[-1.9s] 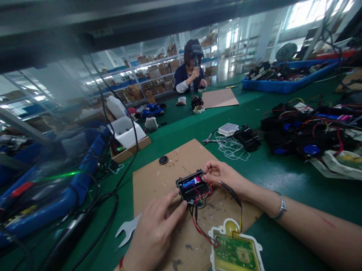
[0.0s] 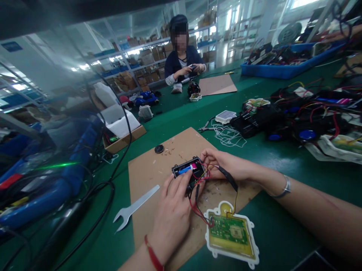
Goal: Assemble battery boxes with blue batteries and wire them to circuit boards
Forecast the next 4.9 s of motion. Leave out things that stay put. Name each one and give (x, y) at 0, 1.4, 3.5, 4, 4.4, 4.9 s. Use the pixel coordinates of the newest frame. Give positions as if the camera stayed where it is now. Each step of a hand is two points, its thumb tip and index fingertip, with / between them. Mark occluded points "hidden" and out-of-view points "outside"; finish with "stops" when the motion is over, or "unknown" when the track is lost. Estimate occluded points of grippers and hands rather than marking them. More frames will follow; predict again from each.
black battery box with blue battery: (189, 172) (194, 166) (193, 89) stops
green circuit board in white housing: (231, 233) (230, 227) (194, 98) stops
black battery box with blue battery: (244, 126) (244, 126) (244, 126) (244, 126) (244, 126) (249, 114)
left hand: (188, 195)/(204, 179) (156, 215)/(171, 209) (161, 199)/(168, 194) (158, 202)/(165, 195) unknown
right hand: (206, 180)/(203, 164) (209, 212)/(204, 196) unknown

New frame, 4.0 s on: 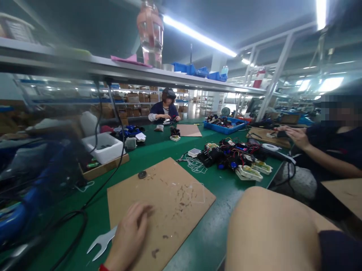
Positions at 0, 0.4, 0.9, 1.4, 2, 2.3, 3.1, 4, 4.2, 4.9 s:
black battery box with blue battery: (205, 158) (205, 158) (208, 151) (198, 126) (171, 136) (168, 165) (169, 203) (186, 208) (184, 200) (166, 182)
green circuit board in white housing: (194, 152) (194, 152) (194, 152) (193, 154) (155, 182) (154, 205) (152, 195) (155, 204) (150, 202) (164, 221)

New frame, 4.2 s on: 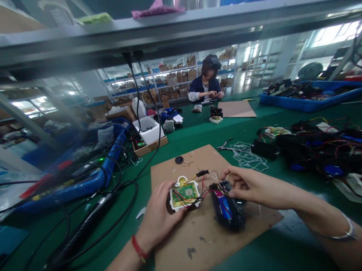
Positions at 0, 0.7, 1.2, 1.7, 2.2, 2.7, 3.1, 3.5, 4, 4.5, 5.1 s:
black battery box with blue battery: (227, 206) (203, 175) (206, 175) (204, 177) (208, 177) (215, 185) stops
green circuit board in white housing: (184, 195) (200, 222) (205, 233) (212, 232) (201, 212) (209, 222) (211, 229) (211, 229) (211, 229) (224, 228) (254, 235)
thin white rubber gasket: (246, 203) (246, 203) (246, 203) (246, 203) (246, 203) (248, 202) (228, 219) (212, 247) (211, 234) (218, 220) (220, 205)
left hand: (184, 206)/(179, 185) (205, 260)/(192, 213) (211, 266)/(202, 217) (218, 267)/(214, 229) (200, 234)/(200, 213) (204, 249)/(212, 246) (220, 227)/(224, 205) (198, 222)/(197, 213) (191, 221)/(198, 206) (197, 212)/(203, 210) (206, 206)/(206, 204)
right hand: (230, 191)/(221, 182) (201, 170)/(188, 167) (230, 169)/(226, 163) (199, 171)/(196, 165) (220, 175)/(218, 175) (251, 188)/(253, 190) (232, 211)/(235, 214) (231, 239)/(225, 216) (232, 231)/(228, 229) (241, 229)/(238, 232) (242, 200)/(239, 204)

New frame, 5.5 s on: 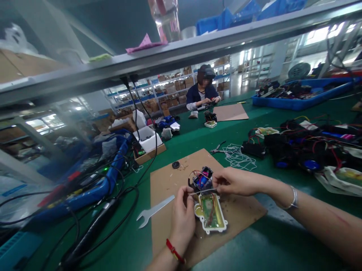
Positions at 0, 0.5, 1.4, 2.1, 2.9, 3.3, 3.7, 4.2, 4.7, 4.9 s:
black battery box with blue battery: (202, 180) (202, 180) (202, 180) (202, 180) (195, 193) stops
thin white rubber gasket: (202, 192) (212, 190) (199, 187) (196, 191) (196, 194) (197, 193) (198, 193) (195, 188) (197, 192) (197, 192)
left hand: (192, 196)/(192, 194) (207, 200)/(205, 202) (189, 183)/(186, 183) (186, 191)/(182, 191) (186, 196)/(183, 195) (190, 199)/(188, 198) (189, 199)/(188, 195) (186, 199)/(186, 193) (185, 199)/(184, 191) (186, 196)/(185, 189)
right hand: (221, 191)/(218, 193) (216, 180)/(219, 182) (210, 183)/(213, 185) (203, 181)/(206, 179) (209, 208)/(217, 216) (206, 190)/(205, 184) (208, 190)/(209, 185) (201, 178)/(201, 173) (202, 180)/(202, 177) (201, 179)/(201, 176)

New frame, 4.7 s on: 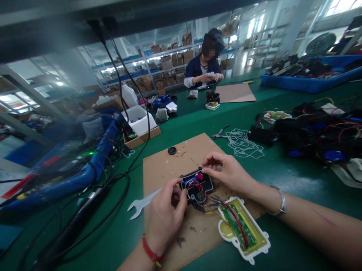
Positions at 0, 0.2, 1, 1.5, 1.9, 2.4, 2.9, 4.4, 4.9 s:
left hand: (183, 192)/(182, 182) (184, 188)/(183, 180) (185, 183)/(196, 171) (187, 181)/(199, 171) (189, 180)/(200, 171) (165, 196)/(181, 184) (174, 208)/(187, 199) (210, 209)/(209, 200) (184, 212)/(195, 202)

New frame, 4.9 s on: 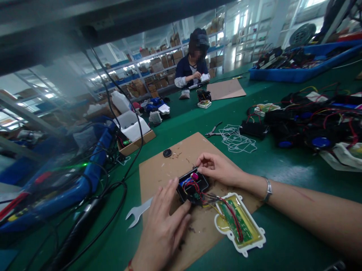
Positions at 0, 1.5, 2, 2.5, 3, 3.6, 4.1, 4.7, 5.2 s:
black battery box with blue battery: (192, 186) (205, 114) (212, 94) (220, 95) stops
green circuit board in white housing: (239, 224) (224, 110) (211, 105) stops
black battery box with blue battery: (255, 129) (255, 129) (255, 129) (255, 129) (253, 126) (258, 93) (230, 55) (186, 158) (204, 147)
green circuit board in white housing: (267, 109) (267, 109) (267, 109) (267, 109) (267, 109) (263, 110) (228, 123) (181, 198) (204, 171)
left hand: (181, 214)/(191, 203) (166, 197)/(169, 184) unknown
right hand: (198, 171)/(198, 167) (206, 91)/(209, 95) (204, 89)/(206, 87) (204, 154)/(204, 154) (255, 128)/(258, 121) (254, 95)/(260, 90) (217, 46)/(224, 46) (161, 205)/(159, 191) (200, 171)/(198, 171)

